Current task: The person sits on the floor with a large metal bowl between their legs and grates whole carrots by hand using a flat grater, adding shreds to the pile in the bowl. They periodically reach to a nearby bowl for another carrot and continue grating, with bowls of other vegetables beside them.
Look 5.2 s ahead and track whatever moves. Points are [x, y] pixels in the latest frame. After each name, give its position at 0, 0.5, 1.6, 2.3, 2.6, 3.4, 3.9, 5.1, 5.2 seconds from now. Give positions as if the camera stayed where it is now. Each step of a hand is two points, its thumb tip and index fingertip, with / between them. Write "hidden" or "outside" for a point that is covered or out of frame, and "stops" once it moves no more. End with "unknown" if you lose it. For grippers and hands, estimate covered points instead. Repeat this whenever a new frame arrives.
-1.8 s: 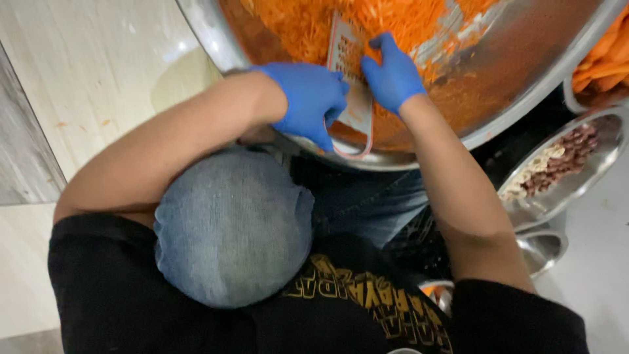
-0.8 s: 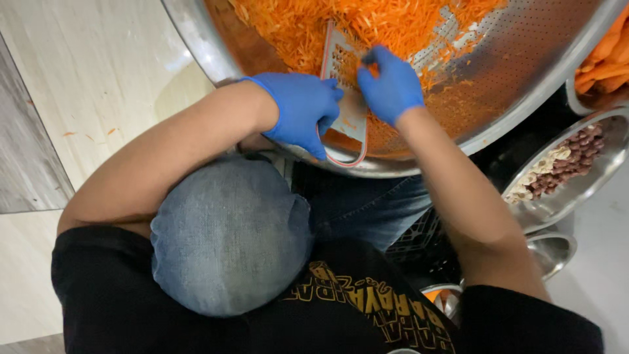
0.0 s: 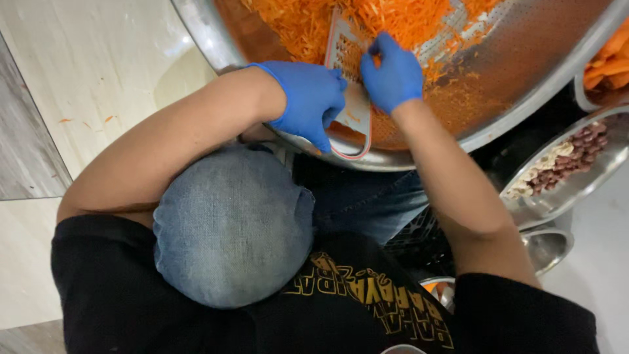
flat metal grater with pink rim: [349, 83] [351, 82] [354, 84] [360, 87] [359, 83] [363, 82] [361, 84] [359, 91] [361, 96]
short carrot stub: [374, 60] [372, 49] [378, 97] hidden hidden hidden hidden hidden hidden
left hand: [320, 152]/[316, 124] [324, 150]/[318, 121] [323, 154]/[318, 128] [328, 155]/[323, 129] [328, 155]/[324, 129] [331, 150]/[328, 124] [328, 153]/[325, 129] [330, 163]/[329, 135] [331, 166]/[329, 139]
right hand: [368, 64]/[376, 61] [364, 54]/[372, 49] [364, 83]/[370, 80] [373, 58]/[383, 58] [372, 83]/[381, 81] [374, 73]/[381, 65] [372, 79]/[380, 73] [375, 54]/[388, 50] [372, 75]/[381, 72]

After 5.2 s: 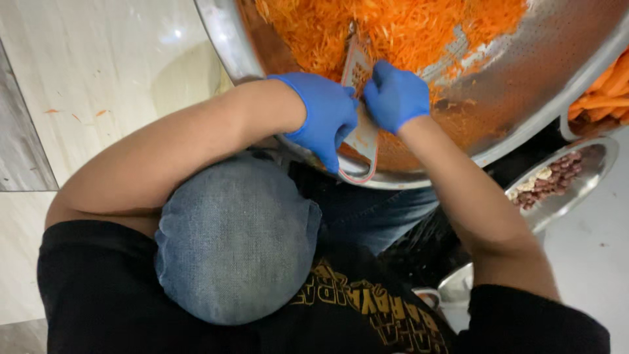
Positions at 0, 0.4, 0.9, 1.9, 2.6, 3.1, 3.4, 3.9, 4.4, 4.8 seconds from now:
right hand: [369, 84]/[378, 82] [380, 80]/[385, 82] [381, 76]/[388, 76] [374, 94]/[380, 95] [376, 67]/[379, 70] [390, 77]/[395, 83] [402, 89]/[394, 94] [379, 77]/[383, 78] [373, 84]/[376, 93] [376, 75]/[382, 85]

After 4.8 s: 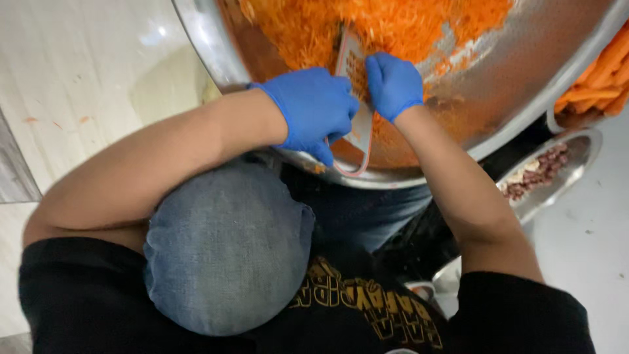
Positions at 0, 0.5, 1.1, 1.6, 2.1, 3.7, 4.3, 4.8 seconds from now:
flat metal grater with pink rim: [358, 98] [353, 92] [352, 100] [349, 101] [351, 102] [358, 114] stops
left hand: [324, 167]/[319, 140] [323, 171]/[319, 148] [322, 169]/[315, 146] [323, 166]/[314, 140] [319, 168]/[318, 141] outside [160, 110]/[161, 102] [247, 160]/[223, 138]
right hand: [364, 65]/[370, 75] [346, 83]/[351, 88] [358, 74]/[363, 83] [355, 88]/[360, 93] [359, 72]/[363, 83] [415, 211]/[407, 213] [594, 80]/[600, 80] [602, 66]/[614, 59]

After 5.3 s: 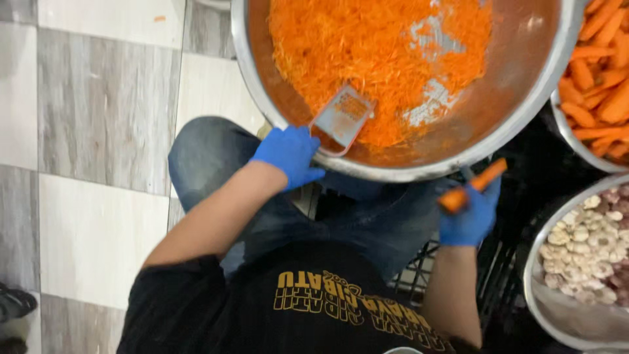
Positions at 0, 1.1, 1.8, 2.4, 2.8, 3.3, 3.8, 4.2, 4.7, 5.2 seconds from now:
flat metal grater with pink rim: [340, 120] [354, 62] [372, 152] [437, 139] [463, 115] [484, 115] [480, 145] [475, 147] [459, 146] [502, 155]
whole tapered carrot: [473, 186] [410, 128] [386, 222] [386, 236] [340, 192] [341, 189] [341, 191] [340, 192] [341, 195] [345, 199]
left hand: [322, 170]/[312, 145] [378, 65]/[366, 35] [399, 237]/[397, 230] [392, 247]/[399, 244] [366, 195]/[371, 183] [365, 192]/[374, 167] [365, 192]/[374, 167] [366, 197]/[374, 169] [366, 198]/[371, 175] [366, 199]/[374, 174]
right hand: [475, 185]/[498, 166] [404, 143]/[410, 130] [390, 183]/[407, 157] [451, 188]/[472, 116] [476, 174]/[507, 106] [488, 176]/[533, 109] [497, 192]/[531, 125] [496, 193]/[530, 128] [500, 181]/[490, 168] [560, 152]/[571, 166]

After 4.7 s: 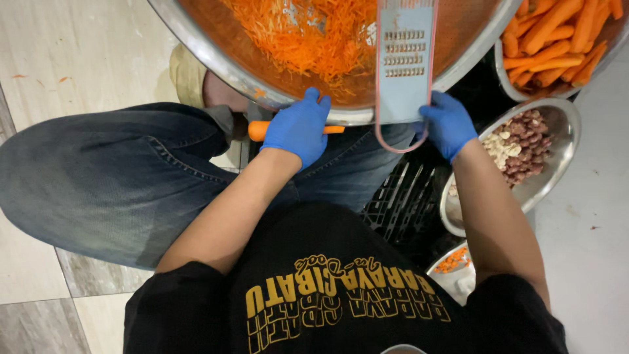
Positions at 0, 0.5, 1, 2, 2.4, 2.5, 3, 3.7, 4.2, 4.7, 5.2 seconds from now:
flat metal grater with pink rim: [404, 71] [437, 80] [465, 73] [352, 42] [356, 49] [357, 52] [361, 51] [355, 47] [356, 42] stops
whole tapered carrot: [292, 130] [296, 134] [296, 135] [316, 120] [393, 87] [388, 84] [387, 63] [367, 23] [368, 17] [391, 54] [407, 44]
left hand: [319, 132]/[323, 107] [319, 133]/[326, 106] [324, 135]/[330, 106] [296, 71]/[332, 65] [367, 128]/[357, 90] [363, 131]/[351, 100] [367, 130]/[370, 104] [363, 126]/[365, 99] [367, 123]/[367, 97] [368, 121]/[368, 94] [368, 117]/[368, 93]
right hand: [435, 107]/[427, 94] [484, 78]/[487, 92] [491, 76]/[489, 89] [344, 151]/[349, 103] [411, 115]/[406, 74] [405, 111]/[404, 67] [392, 78]/[382, 47] [381, 44]/[373, 15] [384, 40]/[373, 10] [401, 64]/[386, 45] [411, 51]/[390, 32]

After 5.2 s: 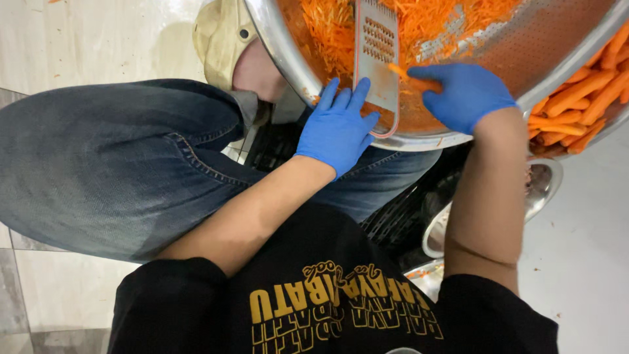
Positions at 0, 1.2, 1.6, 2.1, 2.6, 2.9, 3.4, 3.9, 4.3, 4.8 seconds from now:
flat metal grater with pink rim: [376, 65] [376, 62] [370, 57] [371, 53] [372, 55] [367, 55] [367, 58] [367, 57] [365, 45] [357, 29]
whole tapered carrot: [418, 81] [405, 82] [385, 65] [386, 16] [390, 72] [383, 27] [385, 64] [387, 82] [389, 60] [380, 8]
left hand: [368, 139]/[373, 116] [366, 140]/[372, 117] [361, 136]/[368, 115] [361, 132]/[369, 111] [363, 132]/[372, 111] [360, 134]/[369, 112] [362, 139]/[368, 114] [364, 139]/[359, 112] [357, 125]/[361, 117] [362, 110]/[361, 90]
right hand: [420, 89]/[407, 64] [404, 92]/[389, 61] [401, 87]/[389, 58] [396, 45]/[390, 10] [399, 81]/[394, 60] [389, 45]/[391, 19] [387, 69]/[389, 45] [384, 78]/[386, 56] [377, 59]/[379, 38] [377, 25]/[387, 4]

